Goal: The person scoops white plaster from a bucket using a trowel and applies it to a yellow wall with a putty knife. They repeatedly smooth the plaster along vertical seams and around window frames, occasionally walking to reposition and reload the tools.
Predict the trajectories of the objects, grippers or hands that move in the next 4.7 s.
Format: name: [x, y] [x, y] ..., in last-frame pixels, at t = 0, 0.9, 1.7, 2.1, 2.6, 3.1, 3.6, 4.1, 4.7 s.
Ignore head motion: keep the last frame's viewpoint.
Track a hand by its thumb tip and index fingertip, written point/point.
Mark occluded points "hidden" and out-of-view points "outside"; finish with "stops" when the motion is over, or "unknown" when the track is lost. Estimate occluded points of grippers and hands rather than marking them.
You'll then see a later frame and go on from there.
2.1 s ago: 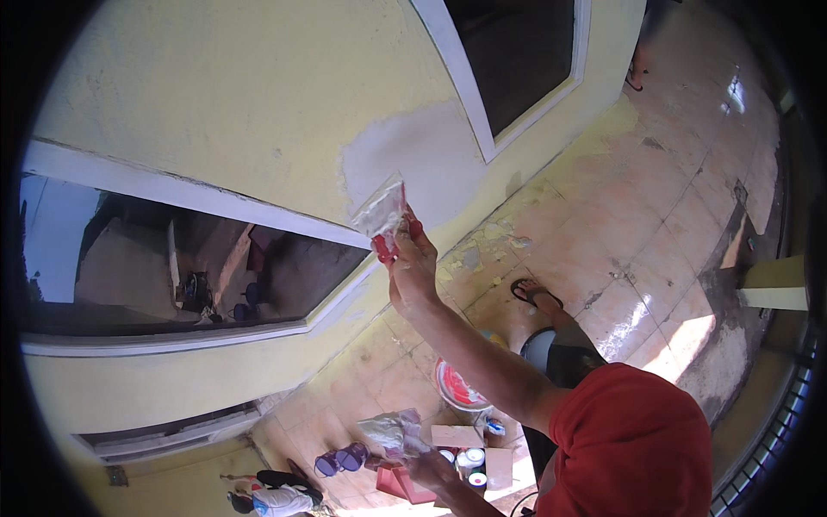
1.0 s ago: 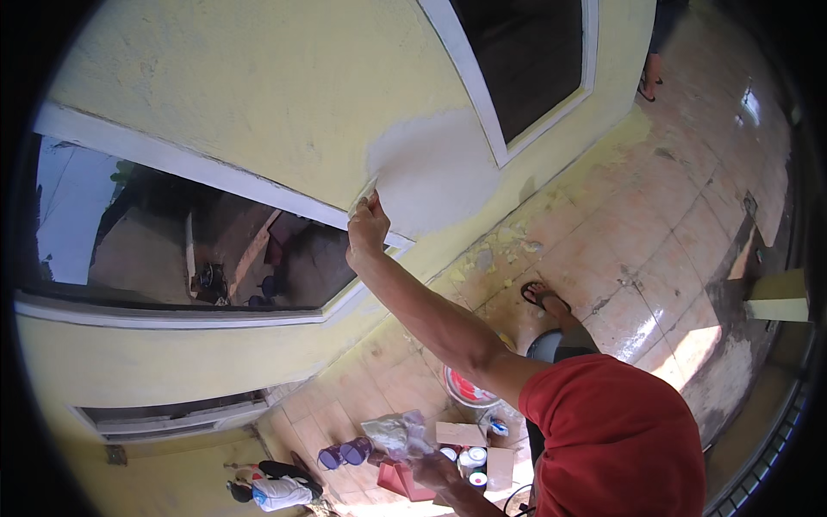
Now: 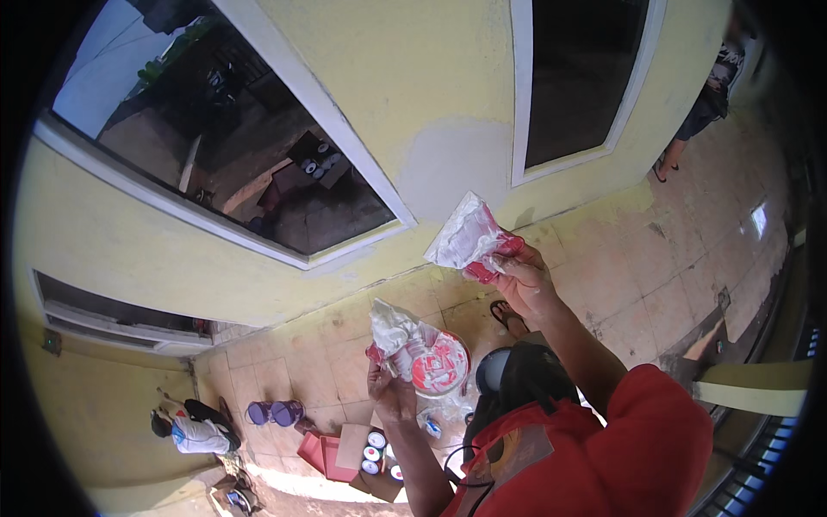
red plastic putty scraper: [473, 242] [432, 483] [475, 419] [464, 447] [489, 478] outside [530, 513] [388, 493] [374, 495]
red scraper heaped with plaster: [394, 339] [383, 487] [399, 472] [401, 466] [418, 461] [395, 505] [292, 513] [248, 491] [271, 476]
left hand: [389, 372]/[381, 341] [368, 507]/[365, 475] [372, 487]/[367, 457] [376, 476]/[374, 446] [389, 468]/[397, 441] [362, 510]/[372, 480] outside/[275, 498] [241, 502]/[235, 477] [265, 481]/[258, 462]
right hand: [500, 257]/[490, 236] [487, 511]/[449, 492] [498, 410]/[480, 396] [472, 441]/[462, 435] [517, 481]/[501, 464] outside outside/[561, 491] [409, 506]/[401, 480] [389, 508]/[384, 489]

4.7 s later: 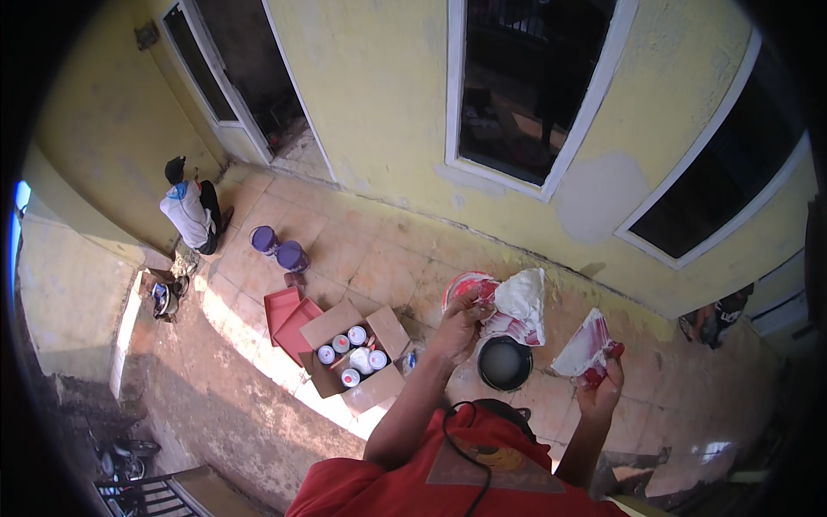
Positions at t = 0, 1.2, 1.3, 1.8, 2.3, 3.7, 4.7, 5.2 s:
red plastic putty scraper: [588, 350] [657, 424] [675, 432] [700, 446] [725, 402] [766, 405] hidden [792, 378]
red scraper heaped with plaster: [514, 305] [630, 376] [652, 387] [695, 401] [718, 363] [770, 370] [790, 364] [793, 351]
left hand: [492, 307]/[498, 287] [621, 372]/[628, 356] [640, 386]/[646, 371] [691, 399]/[697, 386] [716, 362]/[718, 353] [771, 365]/[771, 362] [791, 361]/[790, 358] [794, 348]/[793, 346]
right hand: [611, 356]/[608, 343] [666, 431]/[665, 422] [677, 440]/[677, 432] [702, 453]/[705, 448] [728, 411]/[729, 407] [768, 411]/[767, 409] unknown

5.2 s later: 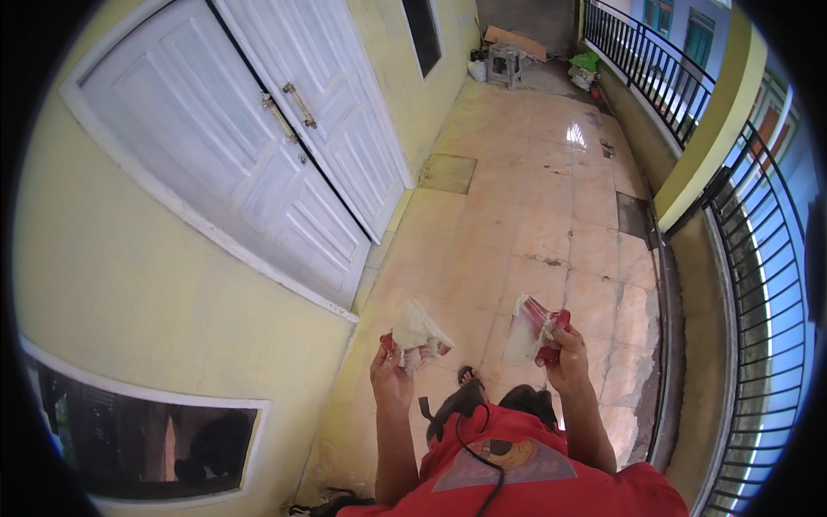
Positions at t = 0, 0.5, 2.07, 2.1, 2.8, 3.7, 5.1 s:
red plastic putty scraper: [536, 332] [514, 179] [455, 36] [455, 35] [436, 49] [422, 49] outside
red scraper heaped with plaster: [415, 337] [447, 179] [430, 51] [431, 51] [409, 51] stops
left hand: [401, 351]/[399, 328] [431, 178]/[433, 170] [420, 50]/[420, 51] [421, 50]/[420, 51] [409, 51]/[399, 55] stops
right hand: [554, 330]/[550, 324] [524, 172]/[522, 174] [456, 33]/[456, 36] [456, 33]/[455, 35] [439, 47]/[438, 47] [426, 46]/[423, 47] outside

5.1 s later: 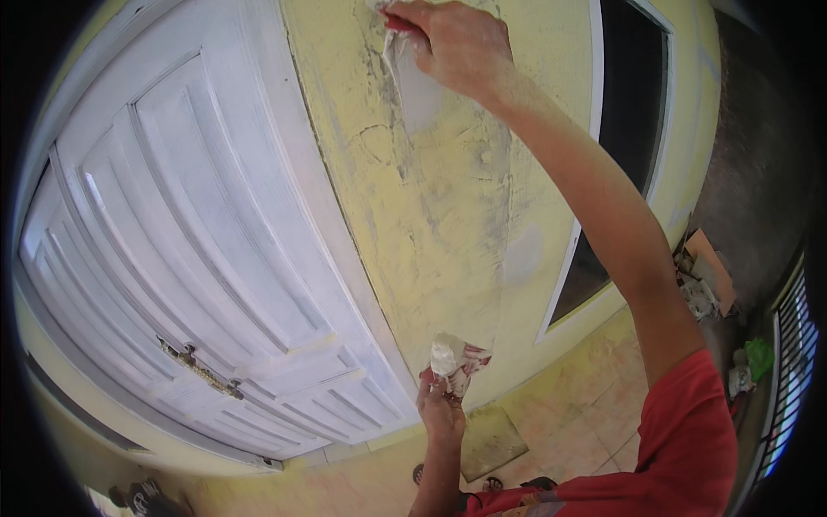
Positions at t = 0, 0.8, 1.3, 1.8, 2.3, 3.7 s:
red plastic putty scraper: [408, 58] [386, 115] outside [444, 271] outside [443, 187]
red scraper heaped with plaster: [456, 364] [450, 388] [444, 387] [438, 401] [440, 395] [436, 407]
left hand: [446, 381]/[439, 362] [440, 404]/[433, 388] [433, 404]/[425, 386] [428, 417]/[418, 399] [429, 414]/[420, 395] [427, 426]/[416, 408]
right hand: [424, 41]/[406, 16] [408, 166]/[377, 133] outside [459, 291]/[435, 270] outside [459, 215]/[430, 176]

